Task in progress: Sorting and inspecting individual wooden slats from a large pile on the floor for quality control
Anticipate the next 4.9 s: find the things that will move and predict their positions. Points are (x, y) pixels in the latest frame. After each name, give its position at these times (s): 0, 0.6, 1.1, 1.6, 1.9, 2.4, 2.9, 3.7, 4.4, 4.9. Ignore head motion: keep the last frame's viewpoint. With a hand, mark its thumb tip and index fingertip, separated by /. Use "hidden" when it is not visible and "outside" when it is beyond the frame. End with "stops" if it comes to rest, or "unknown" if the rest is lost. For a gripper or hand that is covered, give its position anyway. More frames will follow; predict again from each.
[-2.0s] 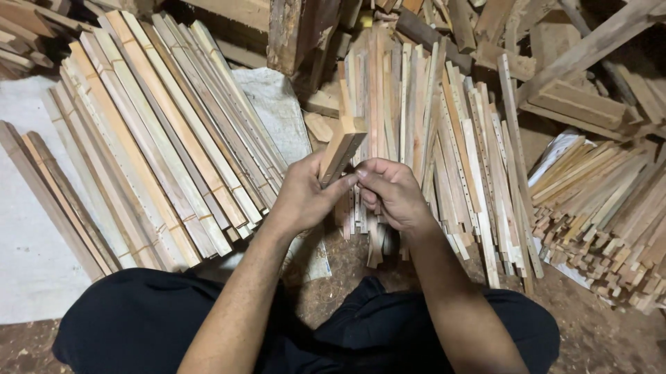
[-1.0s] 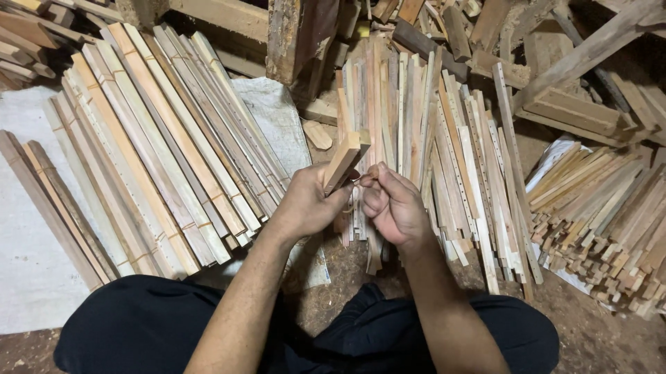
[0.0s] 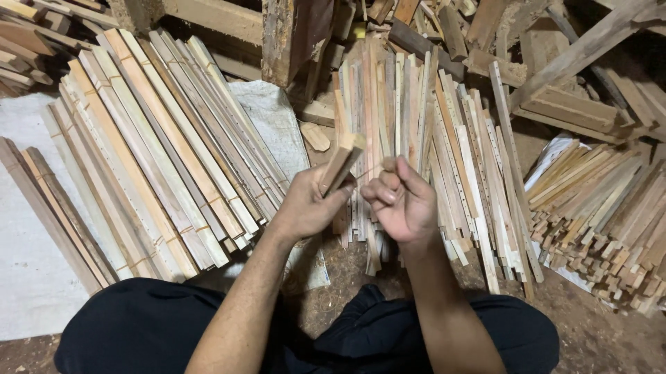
tan wooden slat pair: (338, 169) (346, 169) (342, 170) (356, 165) (337, 152) (364, 179) (341, 159) (221, 126) (217, 125) (205, 136)
thin rubber band: (367, 171) hidden hidden (373, 177) (332, 175) (332, 175) (332, 175) hidden hidden hidden
left hand: (345, 196)/(340, 199) (361, 187)/(363, 176) (363, 190)/(363, 180) (366, 187)/(370, 173) (344, 178)/(341, 149) (376, 194)/(370, 184) (354, 180)/(343, 161) (249, 194)/(241, 187) (244, 186)/(244, 182) (310, 189)/(311, 186)
right hand: (400, 159)/(390, 167) (360, 157)/(353, 159) (353, 148)/(340, 156) (373, 136)/(355, 139) (365, 206)/(351, 209) (380, 154)/(364, 163) (336, 224)/(333, 192) (262, 221)/(262, 208) (249, 188)/(252, 185) (330, 195)/(332, 185)

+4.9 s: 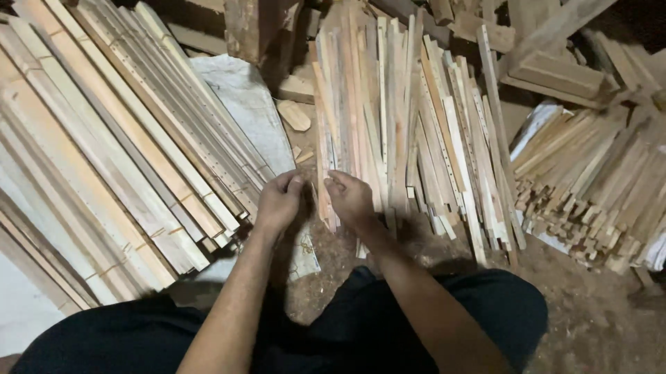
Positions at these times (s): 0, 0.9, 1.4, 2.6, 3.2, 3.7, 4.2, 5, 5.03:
orange and pale wooden slat pair: hidden (372, 107) (358, 102) (362, 132) (341, 133) (296, 159) (257, 154) (301, 171) (302, 173)
left hand: (298, 179)/(299, 174) (362, 176)/(354, 173) (351, 166)/(342, 166) (355, 204)/(353, 204) (337, 164)/(340, 135) (303, 163)/(310, 137) (264, 181)/(265, 155) (303, 202)/(272, 135) (303, 203)/(281, 143)
right hand: (320, 183)/(322, 172) (366, 201)/(369, 194) (390, 185)/(393, 176) (370, 180)/(369, 176) (321, 221)/(320, 208) (309, 213)/(303, 204) (305, 237)/(314, 236) (319, 170)/(317, 168) (319, 171)/(317, 170)

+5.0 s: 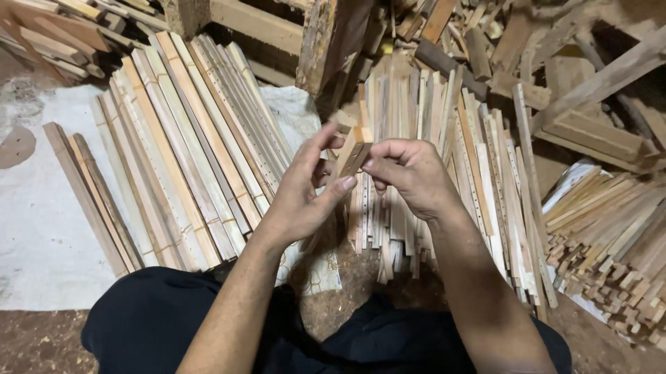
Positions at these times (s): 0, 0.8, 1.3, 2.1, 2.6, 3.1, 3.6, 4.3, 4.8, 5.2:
orange and pale wooden slat pair: (352, 158) (357, 149) (381, 176) (330, 144) (371, 158) (362, 136) (328, 141) (305, 132) (334, 165) (324, 163)
thin rubber band: (362, 170) (385, 171) (402, 171) (343, 183) (235, 172) hidden hidden hidden hidden hidden
thin rubber band: hidden hidden hidden hidden hidden hidden hidden (344, 216) (363, 181) (365, 177)
left hand: (351, 178)/(340, 134) (361, 166)/(364, 144) (388, 192)/(383, 176) (336, 158)/(334, 142) (235, 164)/(251, 161) (364, 148)/(373, 123) (338, 152)/(337, 141) (315, 143)/(318, 135) (358, 185)/(355, 165) (348, 185)/(345, 157)
right hand: (364, 158)/(362, 159) (351, 202)/(339, 201) (414, 126)/(407, 138) (349, 198)/(345, 193) (411, 153)/(404, 150) (350, 204)/(349, 205) (331, 238)/(331, 235) (346, 215)/(346, 220) (369, 181)/(366, 179) (395, 170)/(388, 162)

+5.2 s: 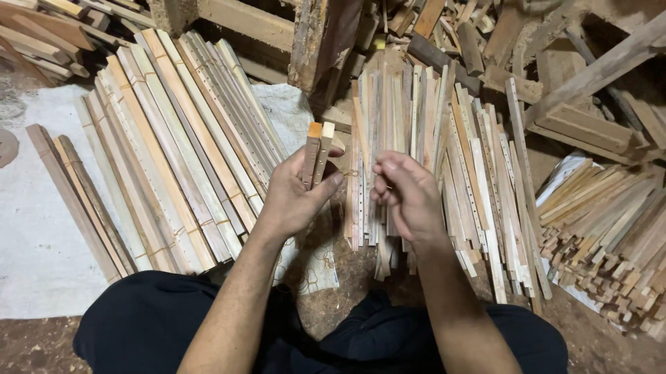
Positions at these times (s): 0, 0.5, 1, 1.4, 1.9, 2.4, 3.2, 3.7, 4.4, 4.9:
orange and pale wooden slat pair: (314, 161) (331, 165) (324, 164) (338, 169) (352, 171) (378, 147) (393, 154) (342, 159) (267, 108) (230, 115)
thin rubber band: (356, 175) (360, 183) (366, 182) (364, 186) (373, 176) hidden hidden (331, 169) (244, 62) (183, 61)
left hand: (339, 183)/(335, 154) (343, 189)/(339, 151) (340, 184)/(336, 144) (354, 191)/(350, 152) (358, 204)/(362, 201) (366, 185)/(375, 178) (384, 190)/(378, 177) (344, 182)/(342, 151) (272, 121)/(259, 110) (261, 177)/(256, 168)
right hand: (385, 166)/(379, 158) (415, 159)/(396, 153) (395, 163)/(387, 151) (382, 175)/(375, 176) (395, 154)/(377, 148) (358, 186)/(360, 208) (353, 182)/(352, 202) (313, 221)/(315, 192) (291, 240)/(292, 228) (274, 198)/(274, 185)

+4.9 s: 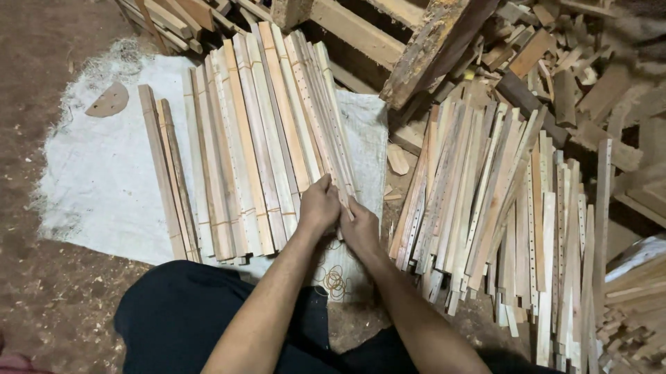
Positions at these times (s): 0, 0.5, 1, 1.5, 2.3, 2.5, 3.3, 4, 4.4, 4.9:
pale drilled wooden slat pair: hidden hidden hidden hidden (480, 202) (487, 181) (474, 185) (468, 193) (465, 195) (469, 204)
left hand: (336, 189)/(331, 177) (338, 186)/(337, 177) (384, 205)/(388, 202) (437, 223)/(438, 220) (462, 233)/(462, 236) (459, 225)/(455, 223) (446, 226)/(444, 225) (451, 226)/(454, 235) (449, 231)/(451, 238) (443, 238)/(441, 240)
right hand: (341, 212)/(344, 198) (340, 205)/(346, 185) (412, 253)/(408, 249) (473, 260)/(479, 258) (460, 253)/(450, 252) (478, 252)/(479, 248) (475, 255)/(484, 260) (480, 250)/(485, 247) (474, 258)/(481, 259) (449, 262)/(446, 253)

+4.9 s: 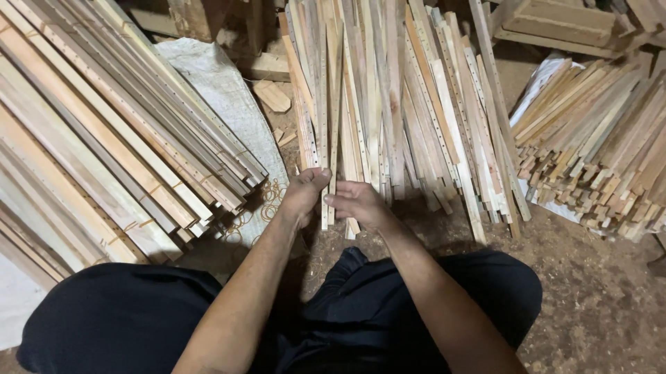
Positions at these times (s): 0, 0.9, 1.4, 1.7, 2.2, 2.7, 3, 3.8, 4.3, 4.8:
pale drilled wooden slat pair: (329, 125) (150, 127) (144, 132) (127, 133) (205, 161) (249, 152) (190, 149) (225, 149) (126, 131) (229, 162)
thin rubber band: hidden hidden hidden (269, 197) (237, 159) (232, 168) (196, 169) (230, 169) (108, 116) outside
left hand: (322, 171)/(324, 173) (159, 132)/(174, 113) (159, 149)/(163, 136) (142, 149)/(147, 128) (207, 189)/(210, 137) (253, 183)/(266, 165) (199, 174)/(212, 132) (246, 178)/(227, 138) (83, 133)/(111, 131) (233, 229)/(236, 170)
right hand: (327, 195)/(330, 184) (285, 228)/(278, 215) (278, 224)/(275, 220) (268, 192)/(269, 188) (241, 147)/(242, 146) (227, 124)/(196, 106) (299, 182)/(296, 192) (250, 169)/(237, 154) (242, 252)/(235, 235) (237, 202)/(240, 208)

